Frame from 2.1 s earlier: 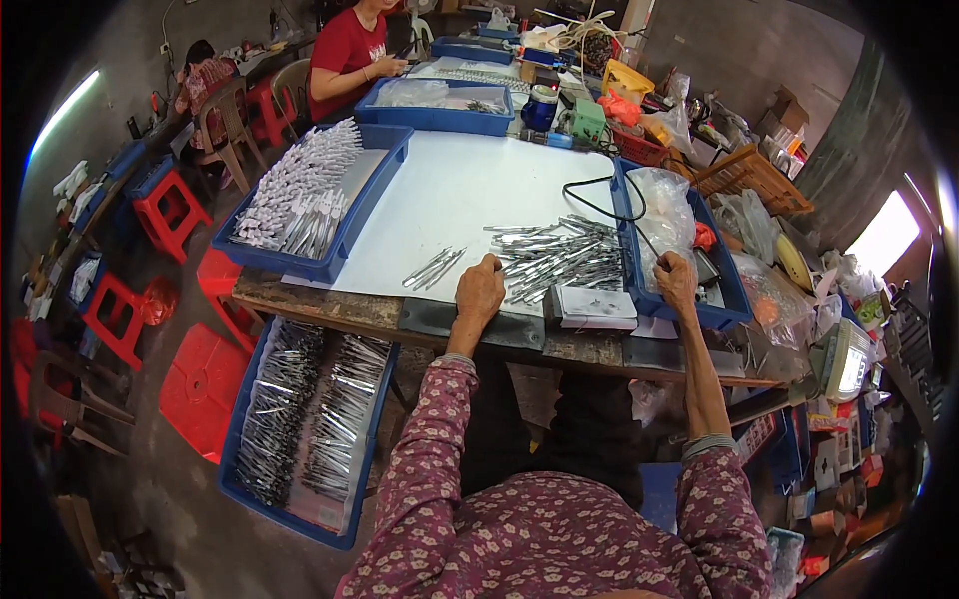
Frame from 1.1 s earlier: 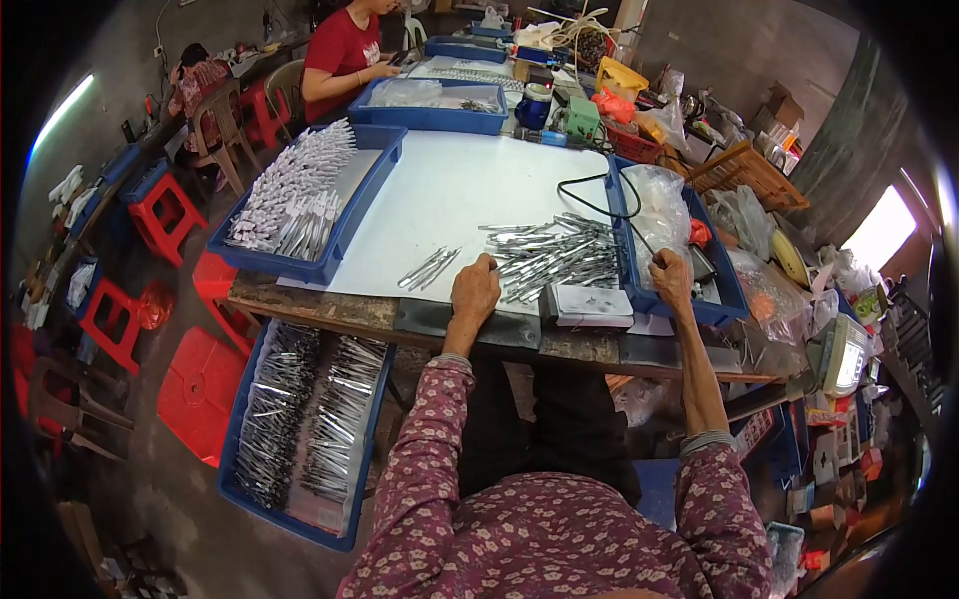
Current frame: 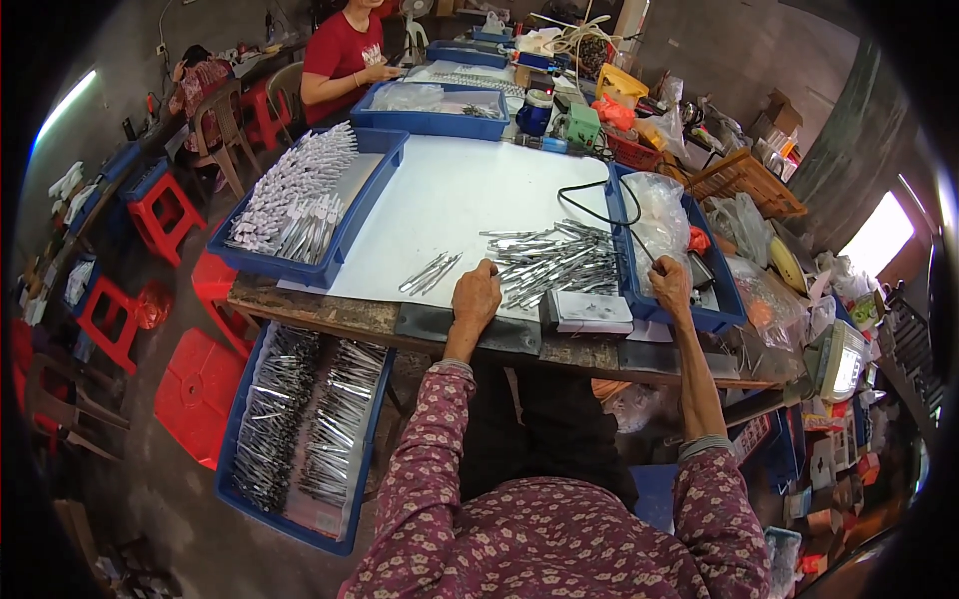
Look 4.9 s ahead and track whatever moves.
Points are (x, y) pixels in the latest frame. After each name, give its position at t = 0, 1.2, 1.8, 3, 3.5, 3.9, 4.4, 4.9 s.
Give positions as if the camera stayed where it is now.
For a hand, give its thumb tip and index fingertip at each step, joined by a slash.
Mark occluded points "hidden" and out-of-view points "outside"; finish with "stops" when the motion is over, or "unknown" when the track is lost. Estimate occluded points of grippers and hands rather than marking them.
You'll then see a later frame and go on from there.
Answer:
left hand: (495, 277)/(492, 273) (495, 277)/(491, 273) (495, 278)/(492, 272) (751, 468)/(775, 436) (748, 500)/(776, 459) (698, 539)/(740, 489) (719, 460)/(727, 430) (670, 502)/(651, 480)

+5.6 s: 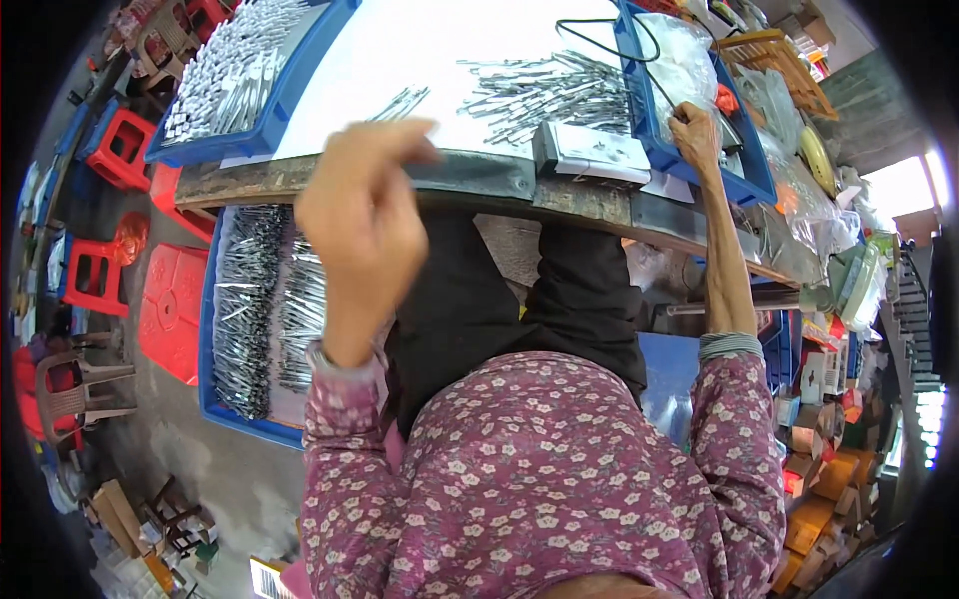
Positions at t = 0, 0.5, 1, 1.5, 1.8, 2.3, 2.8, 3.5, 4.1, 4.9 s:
small bunch of metal tweezers: (397, 109) (394, 107) (407, 108) (409, 106) (404, 84) (413, 79) (319, 153) (314, 407) (315, 403) hidden
left hand: (394, 164)/(424, 135) (404, 117)/(380, 103) (403, 115)/(394, 100) (408, 114)/(401, 103) (408, 93)/(402, 84) (419, 80)/(405, 73) (325, 150)/(317, 131) (303, 391)/(305, 389) (301, 384)/(313, 394) (312, 401)/(314, 417)

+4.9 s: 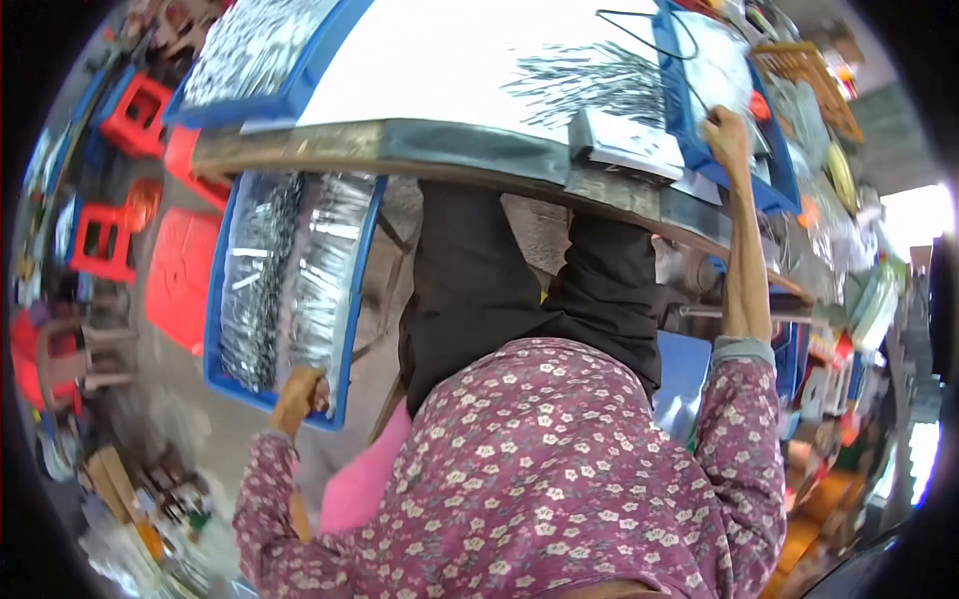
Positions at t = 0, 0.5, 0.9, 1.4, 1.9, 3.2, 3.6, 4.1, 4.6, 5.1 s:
left hand: (323, 369)/(322, 386) (386, 226)/(376, 236) (513, 80)/(515, 75) (512, 57)/(517, 48) (561, 51)/(564, 46) (542, 50)/(536, 45) (569, 60)/(547, 54) (576, 74)/(544, 65) (555, 72)/(539, 59) (520, 76)/(509, 57)

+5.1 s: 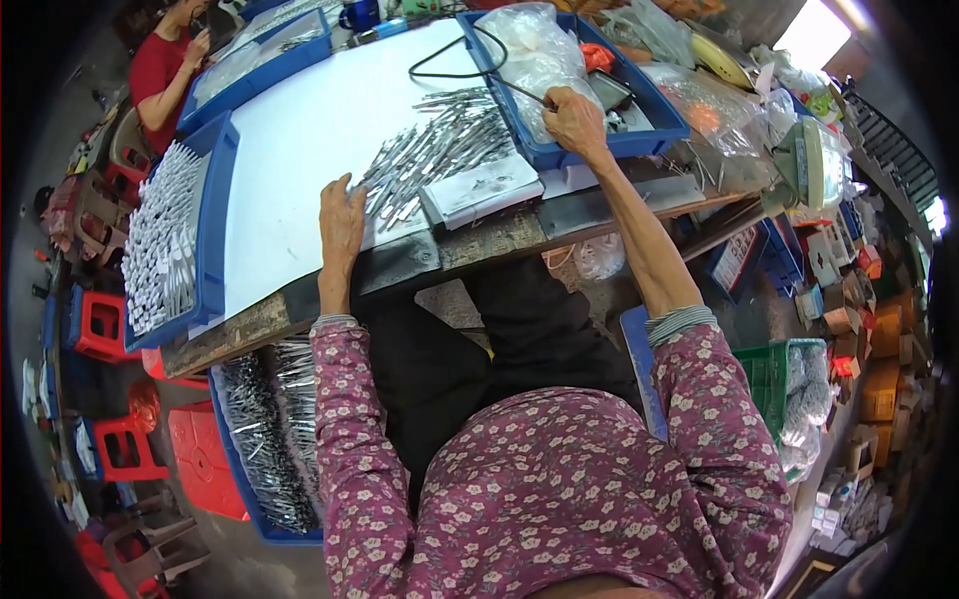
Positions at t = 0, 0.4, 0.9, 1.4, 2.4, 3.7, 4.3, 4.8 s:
metal rod tool with dark handle: (545, 103) (549, 99) (568, 106) (565, 156) (555, 219) (536, 324) (534, 329) (527, 305)
single metal tweezers: hidden hidden (361, 179) (351, 172) (461, 274) (481, 297) (481, 299) (479, 292)
left hand: (360, 188)/(346, 175) (354, 195)/(346, 180) (349, 191)/(349, 181) (336, 194)/(335, 191) (425, 281)/(427, 273) (462, 294)/(467, 288) (462, 297)/(471, 289) (454, 290)/(461, 282)
right hand: (547, 109)/(552, 106) (551, 103)/(554, 102) (574, 104)/(574, 100) (530, 168)/(528, 167) (562, 224)/(565, 218) (508, 306)/(498, 290) (510, 308)/(498, 297) (518, 297)/(492, 281)

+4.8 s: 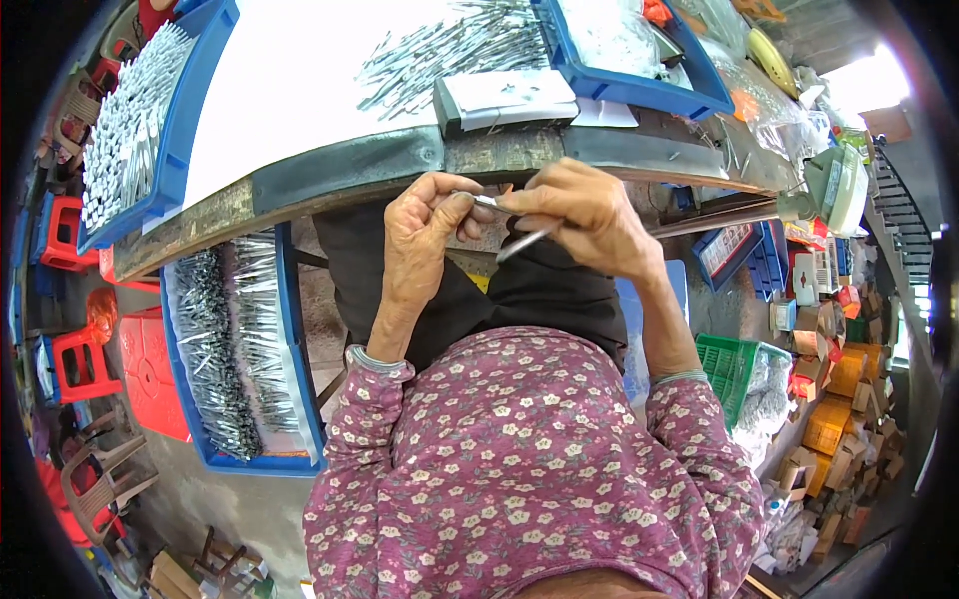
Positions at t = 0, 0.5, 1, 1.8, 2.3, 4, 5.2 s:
metal rod tool with dark handle: (545, 231) (521, 108) (521, 100) (524, 35) (513, 48) (656, 75) (598, 46)
single metal tweezers: (493, 204) (487, 201) (484, 173) (480, 104) (468, 104) (509, 93) (302, 96)
left hand: (465, 195)/(473, 189) (434, 188)/(444, 182) (431, 166)/(442, 159) (464, 107)/(464, 100) (462, 106)/(458, 102) (481, 99)/(480, 87) (288, 112)/(288, 111)
right hand: (536, 219)/(512, 194) (514, 123)/(505, 70) (514, 128)/(509, 71) (483, 21)/(484, 14) (471, 63)/(498, 57) (621, 65)/(620, 69) (604, 54)/(609, 48)

